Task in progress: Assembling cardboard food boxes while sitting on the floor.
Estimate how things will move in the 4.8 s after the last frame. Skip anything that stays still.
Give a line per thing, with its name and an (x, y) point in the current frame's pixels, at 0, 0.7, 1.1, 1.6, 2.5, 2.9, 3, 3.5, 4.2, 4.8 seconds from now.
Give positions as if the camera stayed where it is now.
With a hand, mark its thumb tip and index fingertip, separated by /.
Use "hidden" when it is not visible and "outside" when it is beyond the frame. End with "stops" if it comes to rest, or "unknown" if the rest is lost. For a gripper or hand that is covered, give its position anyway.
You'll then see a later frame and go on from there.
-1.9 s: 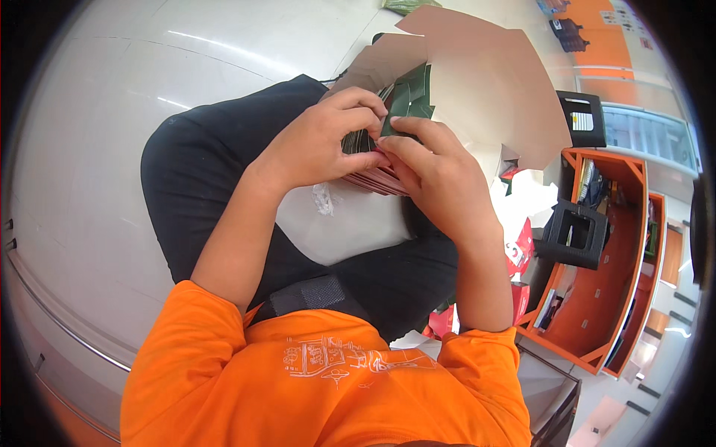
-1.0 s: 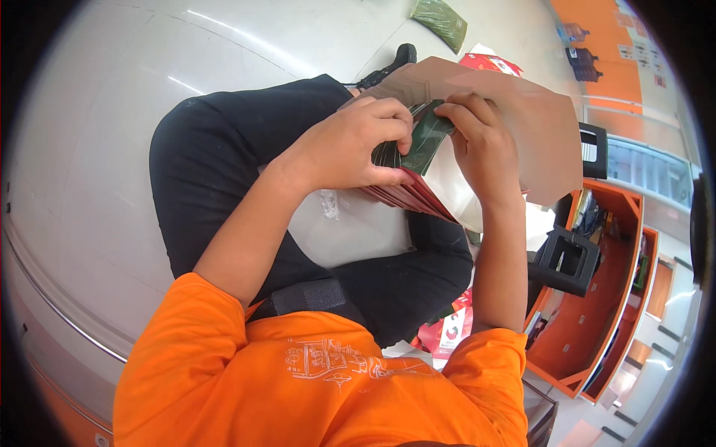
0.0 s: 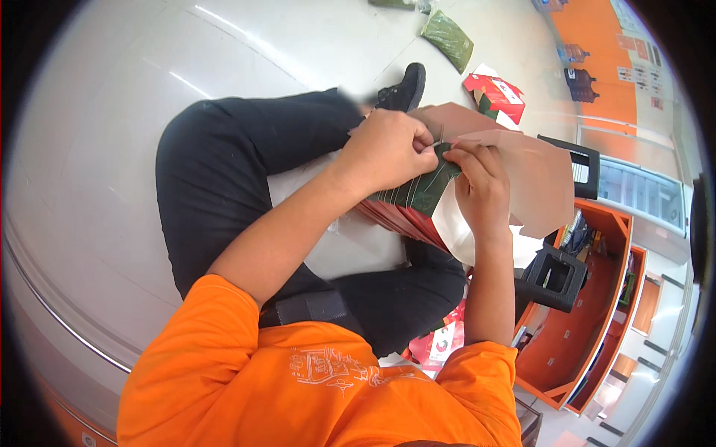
left hand: (432, 154)/(425, 146) (430, 155)/(426, 143) (447, 158)/(442, 139) (441, 161)/(444, 145) (423, 160)/(425, 143) (423, 163)/(428, 147) (422, 163)/(427, 146) (393, 159)/(396, 143) (393, 159)/(395, 144) (392, 160)/(393, 149)
right hand: (461, 167)/(453, 156) (444, 172)/(440, 159) (469, 211)/(475, 195) (488, 225)/(488, 222) (480, 224)/(483, 217) (473, 221)/(476, 214) (472, 222)/(475, 214) (467, 219)/(470, 211) (465, 221)/(462, 212) (466, 229)/(458, 206)

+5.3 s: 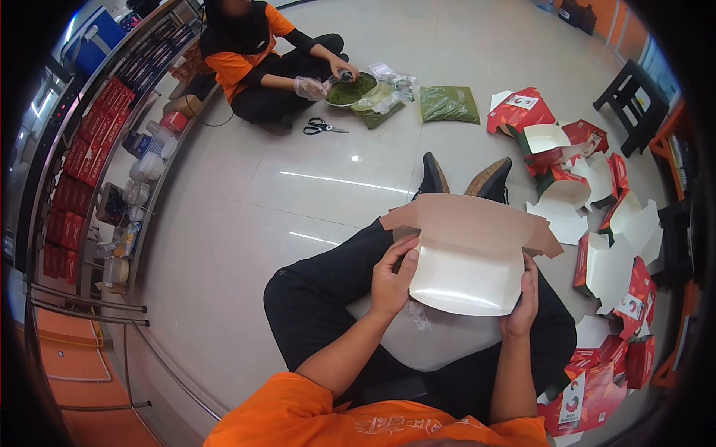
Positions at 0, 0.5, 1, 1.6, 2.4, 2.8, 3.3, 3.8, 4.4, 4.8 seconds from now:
red and green cardboard food box: (604, 272) (604, 272) (605, 271) (609, 258) (267, 370) (275, 321) (336, 361) (348, 427) (341, 418) (343, 414)
left hand: (415, 253)/(418, 242) (398, 249)/(401, 240) (388, 247)/(393, 235) (388, 245)/(392, 233) (325, 318)/(317, 258) (302, 347)/(236, 296) (329, 388)/(307, 310) (324, 423)/(336, 351) (316, 418)/(337, 347) (320, 421)/(339, 344)
right hand: (529, 273)/(518, 252) (538, 264)/(516, 259) (578, 266)/(584, 269) (589, 268)/(589, 265) (393, 346)/(381, 349) (345, 338)/(336, 331) (381, 335)/(377, 314) (377, 351)/(363, 342) (380, 361)/(362, 361) (394, 351)/(368, 353)

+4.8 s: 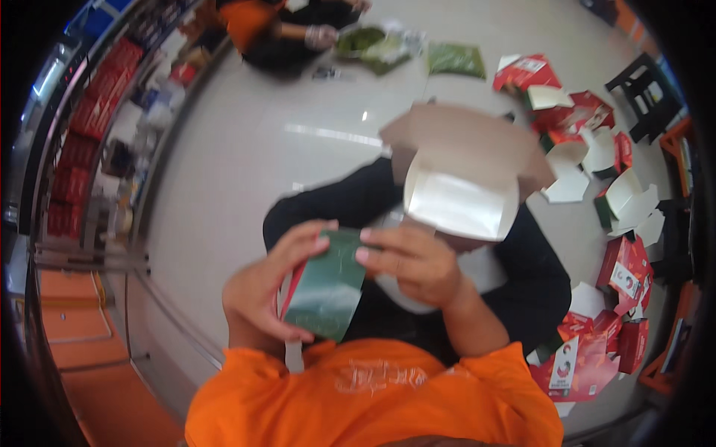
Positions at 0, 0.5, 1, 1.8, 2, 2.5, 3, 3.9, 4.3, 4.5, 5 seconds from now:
red and green cardboard food box: (327, 285) (332, 292) (323, 283) (328, 186) (330, 189) (390, 189) (524, 210) (500, 178) (473, 185) (475, 183) (469, 178)
left hand: (308, 338)/(333, 243) (319, 345)/(340, 245) (322, 340)/(326, 234) (260, 273)/(250, 208) (266, 270)/(255, 212) (321, 269)/(343, 199) (451, 307)/(435, 203) (421, 201)/(430, 174) (426, 230)/(426, 178) (430, 228)/(427, 179) (426, 226)/(427, 189)
right hand: (388, 264)/(361, 257) (387, 272)/(367, 264) (382, 281)/(358, 265) (524, 192)/(527, 193) (512, 192)/(516, 189) (516, 199)/(518, 196) (543, 248)/(546, 227) (545, 212)/(559, 185) (468, 228)/(483, 191) (436, 225)/(422, 182) (438, 228)/(430, 196)

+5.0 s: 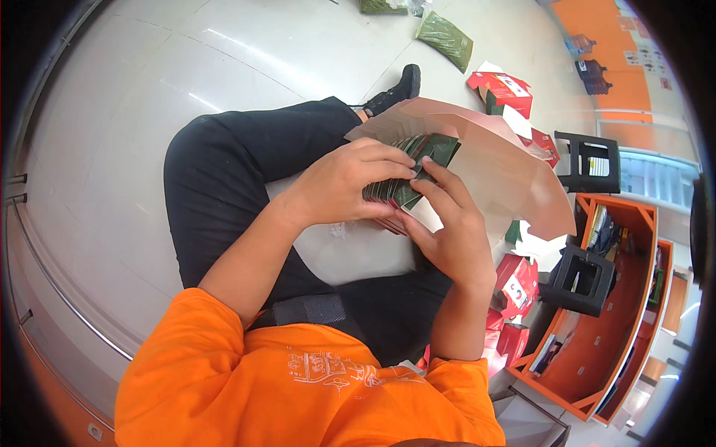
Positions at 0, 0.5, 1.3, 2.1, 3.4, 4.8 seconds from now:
red and green cardboard food box: (464, 184) (470, 193) (442, 191) (436, 185) (413, 163) (426, 177)
left hand: (388, 209)/(410, 172) (438, 169)/(426, 137) (437, 145)/(416, 132) (412, 135)/(402, 123) (471, 200)/(453, 193) (462, 211)/(447, 196)
right hand: (406, 219)/(416, 184) (503, 218)/(508, 215) (485, 212)/(477, 207) (485, 208)/(466, 209) (459, 199)/(459, 186) (480, 211)/(464, 208)

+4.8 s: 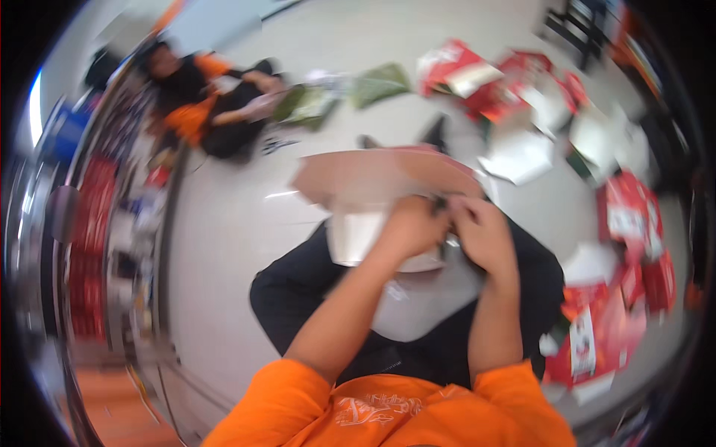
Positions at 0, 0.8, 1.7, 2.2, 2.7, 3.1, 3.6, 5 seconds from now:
red and green cardboard food box: (386, 221) (378, 208) (394, 221) (394, 221) hidden hidden hidden hidden
red and green cardboard food box: (515, 145) (515, 145) (520, 138) (562, 102) (419, 200) (416, 205) (391, 200) (383, 207)
left hand: (441, 216)/(428, 213) (315, 201)/(309, 205) (313, 243)/(308, 241) (319, 233)/(317, 226) (362, 251)/(354, 236) (355, 258)/(346, 237) (365, 257)/(361, 246) (354, 243)/(350, 237)
right hand: (450, 202)/(445, 211) (424, 215)/(420, 201) (489, 121)/(493, 123) (564, 157)/(557, 149) (473, 256)/(456, 248) (454, 273)/(452, 251) (360, 261)/(354, 249) (365, 246)/(345, 232)

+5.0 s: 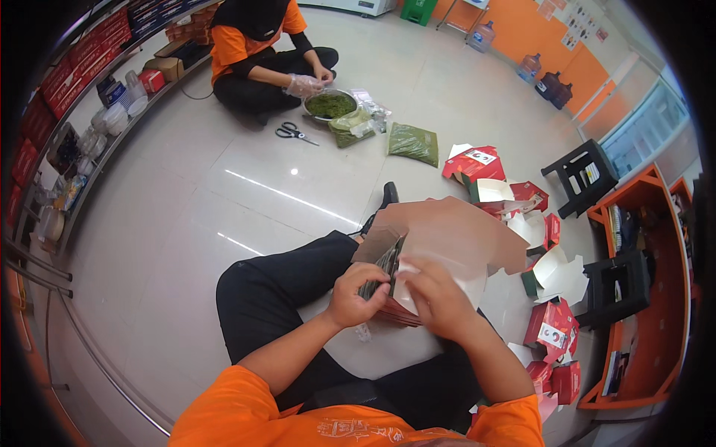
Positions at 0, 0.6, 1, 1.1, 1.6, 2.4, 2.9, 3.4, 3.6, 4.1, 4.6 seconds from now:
left hand: (385, 282)/(385, 276) (404, 242)/(393, 238) (399, 245)/(389, 247) (400, 244)/(391, 244) (391, 243)/(385, 243) (392, 246)/(384, 242) (319, 245)/(312, 244) (316, 251)/(307, 250) (319, 251)/(314, 248) (312, 254)/(307, 248) (318, 253)/(312, 249)
right hand: (407, 292)/(400, 273) (473, 275)/(479, 265) (471, 278)/(477, 270) (471, 279)/(475, 274) (472, 277)/(472, 273) (467, 287)/(469, 277) (499, 313)/(494, 315) (518, 300)/(514, 303) (533, 298)/(529, 314) (542, 298)/(544, 309) (540, 307)/(542, 315)

